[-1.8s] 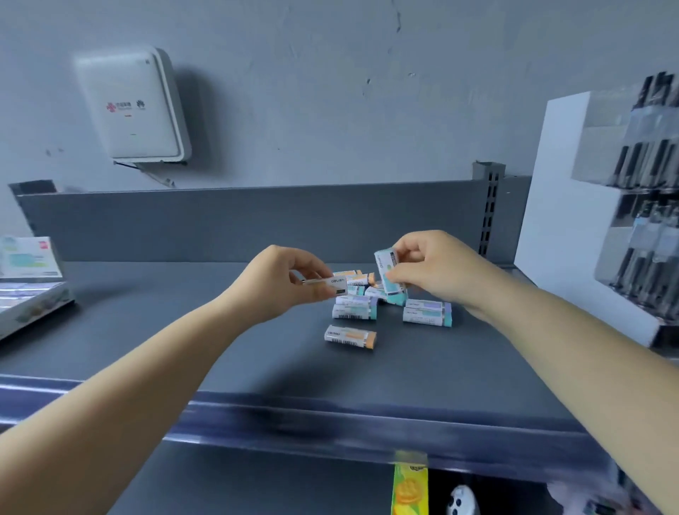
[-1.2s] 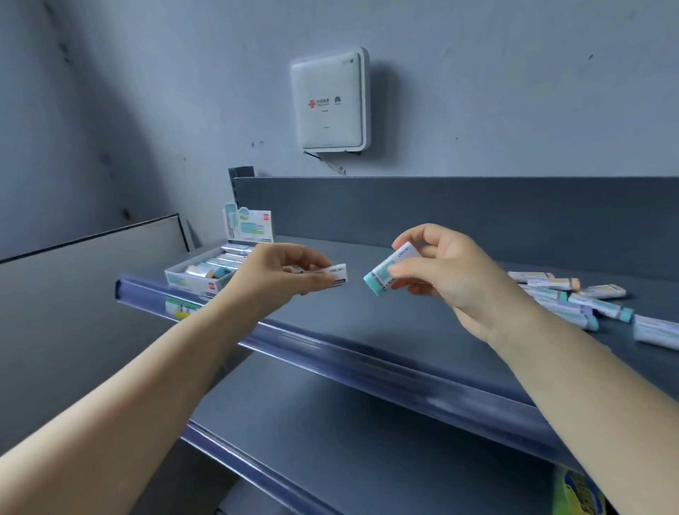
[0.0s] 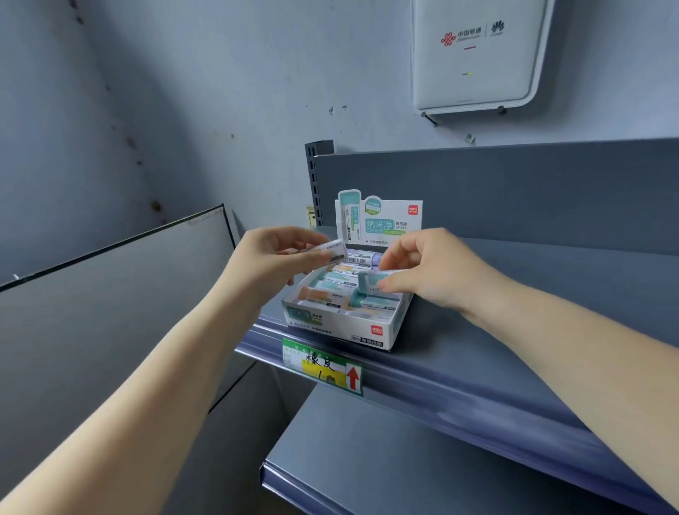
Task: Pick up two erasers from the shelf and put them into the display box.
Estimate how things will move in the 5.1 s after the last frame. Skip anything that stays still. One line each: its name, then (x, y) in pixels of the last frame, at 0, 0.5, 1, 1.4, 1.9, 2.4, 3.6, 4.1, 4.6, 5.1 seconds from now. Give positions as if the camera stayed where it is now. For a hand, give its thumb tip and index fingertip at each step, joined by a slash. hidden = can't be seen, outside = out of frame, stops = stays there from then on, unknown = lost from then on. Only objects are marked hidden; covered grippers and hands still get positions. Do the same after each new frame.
orange eraser in white sleeve: (325, 252) (338, 252) (350, 268) (364, 288) (369, 297) (371, 307) hidden hidden hidden hidden
left hand: (335, 251)/(334, 243) (352, 253)/(352, 244) (355, 276)/(354, 269) (334, 285)/(334, 277) (325, 301)/(330, 297) (329, 299)/(331, 299) (432, 316)/(428, 318) outside outside outside
right hand: (371, 287)/(376, 274) (363, 290)/(373, 281) (368, 283)/(361, 261) (373, 295)/(368, 287) (381, 293)/(372, 291) (371, 297)/(364, 281) (503, 314)/(508, 288) outside unknown

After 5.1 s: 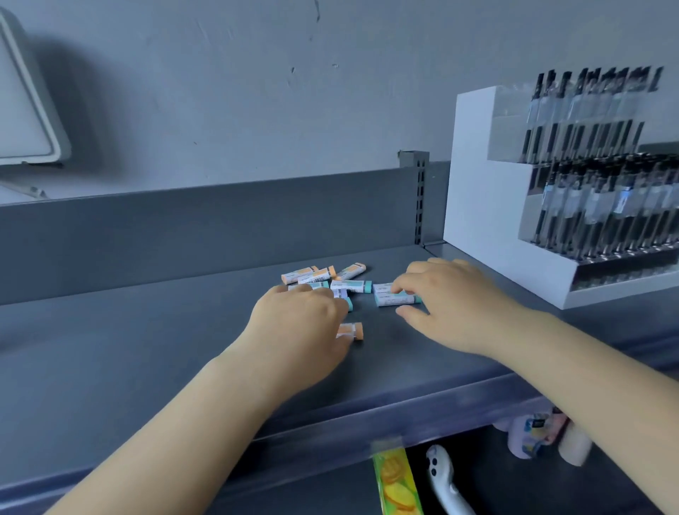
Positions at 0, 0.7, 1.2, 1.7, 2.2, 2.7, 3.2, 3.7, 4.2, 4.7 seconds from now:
orange eraser in white sleeve: (349, 331) (341, 319) (249, 362) outside hidden outside outside outside outside outside
teal eraser in white sleeve: (395, 301) (404, 321) (357, 319) outside outside outside outside outside outside outside
left hand: (359, 311)/(351, 299) (364, 324)/(347, 311) (269, 345)/(249, 345) outside unknown
right hand: (389, 293)/(384, 283) (390, 319)/(391, 311) (354, 313)/(370, 305) outside outside outside outside outside outside outside

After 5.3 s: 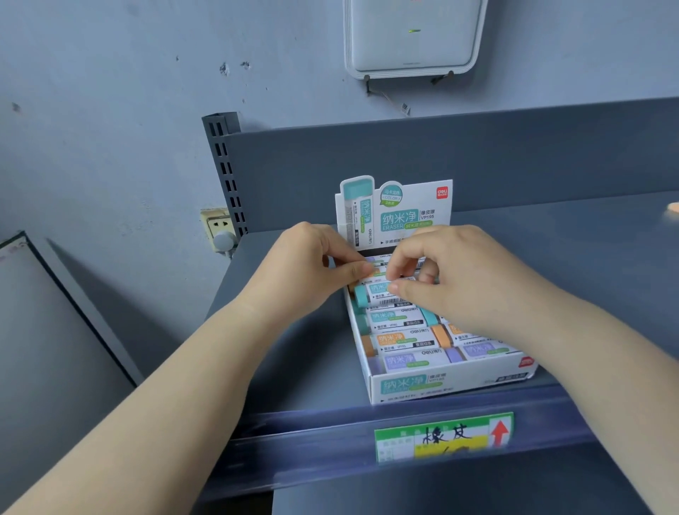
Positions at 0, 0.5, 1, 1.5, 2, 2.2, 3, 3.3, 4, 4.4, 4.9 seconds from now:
orange eraser in white sleeve: (373, 271) (389, 281) stops
teal eraser in white sleeve: (380, 292) (395, 292) stops
orange eraser in white sleeve: outside outside outside outside outside outside outside outside outside (546, 442) (391, 331)
teal eraser in white sleeve: outside outside outside outside outside outside outside outside outside outside (545, 299)
left hand: (372, 265)/(373, 264) (381, 244)/(377, 232) (657, 241)/(624, 205) outside outside outside outside outside outside (672, 488)/outside (420, 331)/(408, 346)
right hand: (382, 281)/(383, 286) (435, 230)/(424, 227) outside outside outside outside outside outside outside outside (537, 320)/(577, 299)

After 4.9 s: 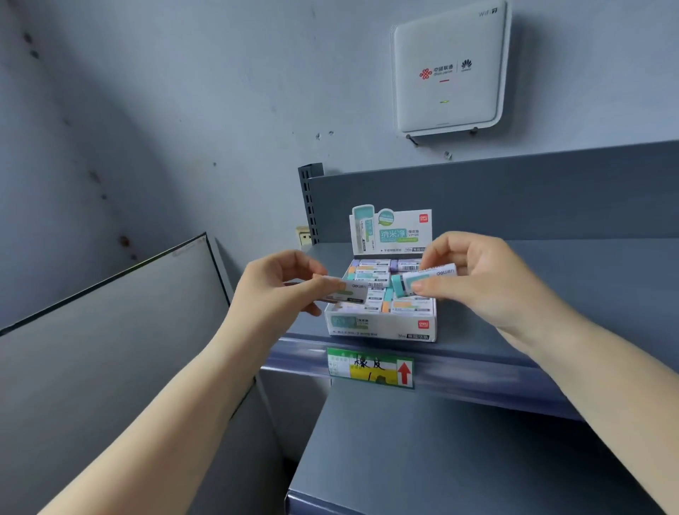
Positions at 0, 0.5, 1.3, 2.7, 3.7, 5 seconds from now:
orange eraser in white sleeve: (343, 290) (405, 248) (399, 268) hidden hidden hidden
teal eraser in white sleeve: (423, 279) (432, 257) (426, 266) hidden hidden hidden
left hand: (336, 280)/(326, 284) (405, 250)/(390, 248) (399, 262)/(406, 262) (436, 238)/(440, 221) outside outside
right hand: (405, 287)/(419, 273) (419, 263)/(428, 252) (409, 271)/(417, 261) (451, 239)/(461, 232) outside outside

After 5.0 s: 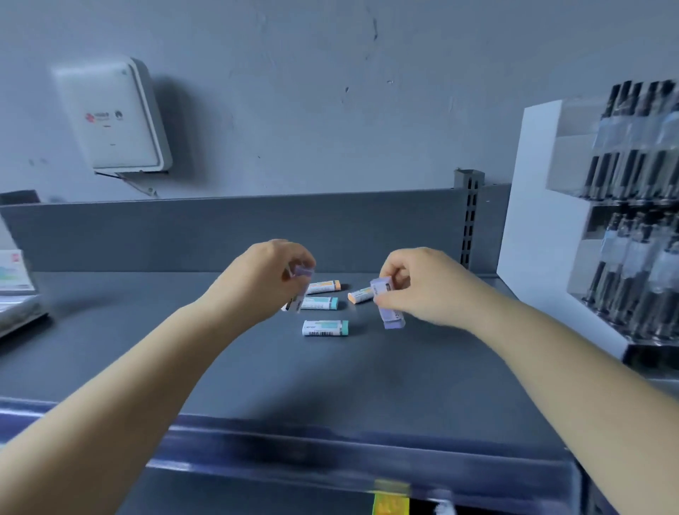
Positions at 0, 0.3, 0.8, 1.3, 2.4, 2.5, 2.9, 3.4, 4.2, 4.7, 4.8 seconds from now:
purple eraser in white sleeve: (299, 287) (253, 308) outside outside outside outside outside outside outside outside outside
purple eraser in white sleeve: (387, 303) (342, 315) (103, 357) outside outside outside outside outside outside stops
left hand: (303, 269)/(314, 265) (244, 289)/(241, 288) outside outside outside outside outside outside outside (11, 359)/(44, 334) (50, 358)/(81, 333)
right hand: (369, 291)/(378, 289) (339, 303)/(331, 289) (105, 355)/(101, 350) outside outside outside outside outside outside (55, 351)/(80, 347) (96, 361)/(122, 352)

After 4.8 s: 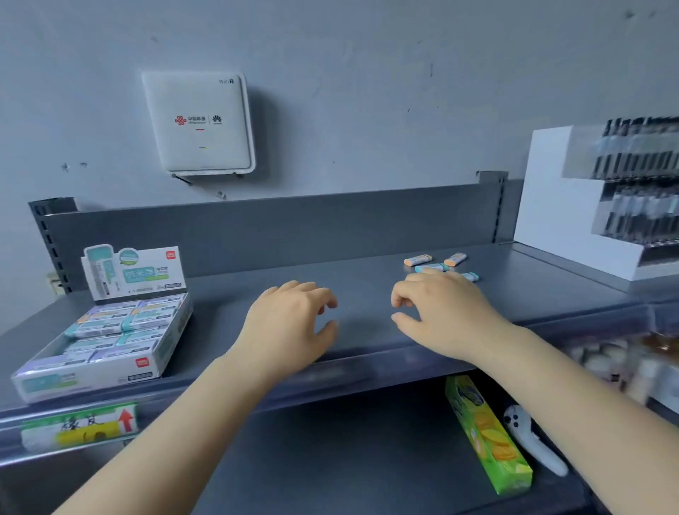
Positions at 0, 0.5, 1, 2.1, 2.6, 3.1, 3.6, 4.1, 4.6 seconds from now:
teal eraser in white sleeve: (430, 268) (430, 268) (439, 268) (430, 248) (383, 285) (188, 374) (49, 402) (51, 323) (91, 331)
orange eraser in white sleeve: (455, 259) (455, 259) (455, 260) (456, 236) (431, 268) (288, 326) (201, 341) (144, 294) (151, 310)
left hand: (344, 308)/(344, 290) (422, 274)/(420, 264) (445, 260)/(435, 253) (439, 242)/(444, 232) (395, 277)/(400, 255) (195, 368)/(164, 362) (39, 399)/(15, 400) (45, 318)/(42, 310) (87, 322)/(80, 323)
right hand: (387, 301)/(389, 297) (483, 274)/(480, 273) (465, 251)/(457, 251) (475, 227)/(470, 219) (454, 257)/(466, 249) (293, 326)/(312, 299) (189, 348)/(209, 328) (129, 295)/(137, 280) (120, 307)/(130, 299)

